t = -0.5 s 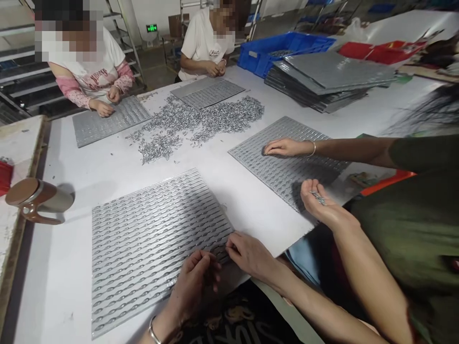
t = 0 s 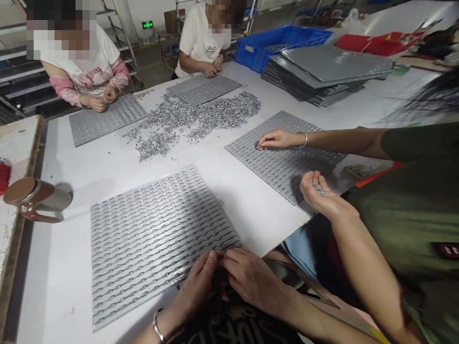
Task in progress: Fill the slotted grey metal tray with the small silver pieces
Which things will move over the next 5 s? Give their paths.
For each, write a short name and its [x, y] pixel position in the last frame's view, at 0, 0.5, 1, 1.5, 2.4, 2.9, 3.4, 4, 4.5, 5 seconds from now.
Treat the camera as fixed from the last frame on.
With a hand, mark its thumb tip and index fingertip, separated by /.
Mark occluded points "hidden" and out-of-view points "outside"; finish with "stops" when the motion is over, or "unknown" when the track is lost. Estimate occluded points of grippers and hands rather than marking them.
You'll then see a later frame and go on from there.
handful of small silver pieces: [211, 265] [213, 267] [215, 268] [209, 266] [198, 226] [182, 191] [170, 188] [167, 188] [174, 188] [173, 186]
left hand: [217, 252]/[228, 259] [228, 268]/[225, 277] [221, 258]/[222, 276] [211, 248]/[214, 258] [190, 206]/[204, 216] [187, 182]/[186, 182] [177, 182]/[174, 178] [173, 179]/[169, 176] [182, 175]/[178, 177] [176, 175]/[175, 175]
right hand: [227, 270]/[224, 276] [230, 272]/[229, 279] [228, 266]/[226, 272] [230, 254]/[227, 255] [206, 227]/[197, 231] [190, 175]/[187, 180] [188, 172]/[189, 177] [191, 176]/[188, 178] [177, 174]/[178, 178] [260, 152]/[248, 145]

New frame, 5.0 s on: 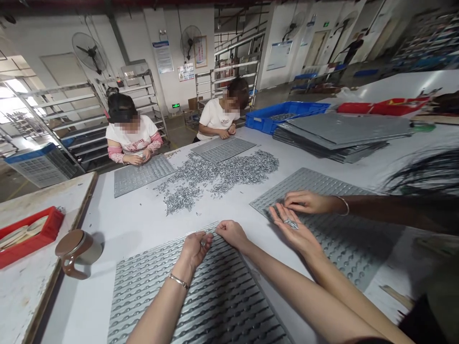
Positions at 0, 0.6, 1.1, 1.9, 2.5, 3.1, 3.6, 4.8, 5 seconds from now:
handful of small silver pieces: [202, 244] [208, 248] [202, 247] [212, 250] [202, 249] [215, 252] hidden [215, 256] [215, 263]
left hand: [205, 231]/[203, 231] [217, 236]/[213, 239] [206, 237]/[203, 236] [221, 242]/[217, 243] [207, 237]/[206, 237] [209, 234]/[218, 245] [232, 264]/[226, 274] [208, 244]/[216, 248] [218, 254]/[216, 253]
right hand: [296, 214]/[280, 204] [213, 234]/[215, 241] unknown

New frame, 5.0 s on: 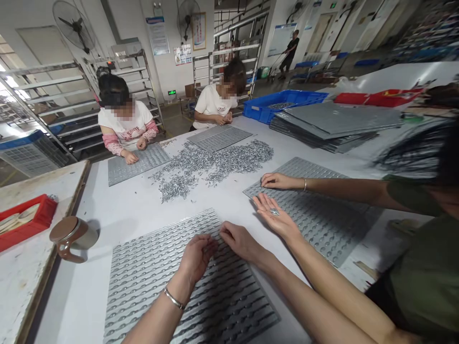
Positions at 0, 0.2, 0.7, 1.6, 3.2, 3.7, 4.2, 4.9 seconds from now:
handful of small silver pieces: hidden hidden hidden hidden [171, 189] [159, 189] [180, 205] [226, 276]
left hand: [210, 238]/[209, 237] [202, 239]/[200, 238] [200, 232]/[204, 234] [221, 246]/[219, 255] [178, 191]/[175, 191] [155, 180]/[155, 184] [183, 191]/[182, 196] [232, 270]/[227, 285]
right hand: [225, 235]/[227, 239] [251, 235]/[274, 238] [231, 222]/[226, 228] [222, 250]/[221, 252] [268, 203]/[246, 202] [264, 206]/[251, 194] [250, 210]/[238, 213] [231, 272]/[232, 279]

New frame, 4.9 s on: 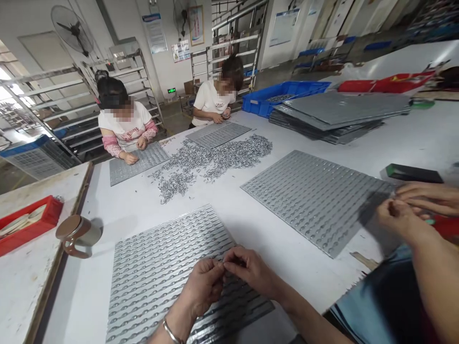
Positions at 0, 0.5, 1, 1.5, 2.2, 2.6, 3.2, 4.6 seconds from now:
handful of small silver pieces: [219, 268] [217, 268] [209, 262] [208, 260] [209, 268] [221, 270] [222, 277] [216, 276]
left hand: [224, 261]/[221, 276] [219, 263]/[218, 267] [212, 254]/[210, 254] [221, 252]/[215, 258] [205, 244]/[217, 252] [217, 254]/[236, 269] [226, 270]/[227, 283] [220, 270]/[222, 275]
right hand: [224, 264]/[226, 271] [220, 230]/[220, 235] [220, 231]/[221, 233] [222, 250]/[223, 256] [221, 238]/[218, 237] [230, 278]/[222, 287] [229, 271]/[231, 283] [219, 242]/[218, 246]

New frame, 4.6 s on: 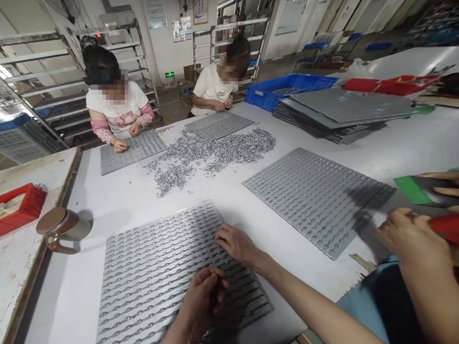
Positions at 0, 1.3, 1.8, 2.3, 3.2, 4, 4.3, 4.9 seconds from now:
handful of small silver pieces: [216, 277] [214, 279] [218, 271] [216, 275] [214, 281] [227, 287] [225, 283] [228, 296]
left hand: [221, 272]/[221, 275] [219, 270]/[218, 273] [227, 271]/[220, 269] [220, 264]/[218, 265] [216, 264]/[218, 267] [231, 281]/[230, 293] [233, 284]/[228, 294] [234, 287]/[231, 288]
right hand: [218, 239]/[217, 243] [223, 237]/[220, 243] [227, 266]/[226, 271] [229, 239]/[228, 245] [221, 242]/[219, 248] [241, 279]/[239, 290] [233, 282]/[234, 289] [229, 244]/[230, 248]

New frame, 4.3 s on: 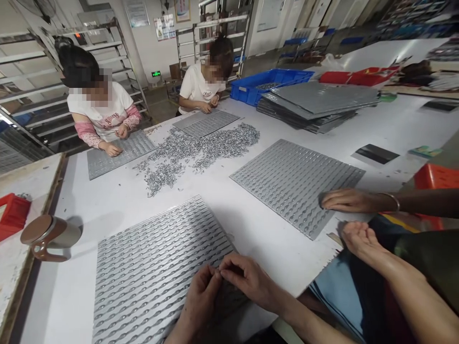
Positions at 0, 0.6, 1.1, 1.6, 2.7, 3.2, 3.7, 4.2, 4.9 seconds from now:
handful of small silver pieces: [216, 273] [218, 285] hidden hidden [215, 288] [216, 291] [215, 292] stops
right hand: [222, 271]/[224, 278] [220, 236]/[221, 241] [231, 290]/[224, 297] [238, 295]/[237, 308] [223, 244]/[220, 247] [225, 245]/[218, 249] [217, 247]/[216, 251] [218, 248]/[217, 251] [216, 253]/[216, 256]

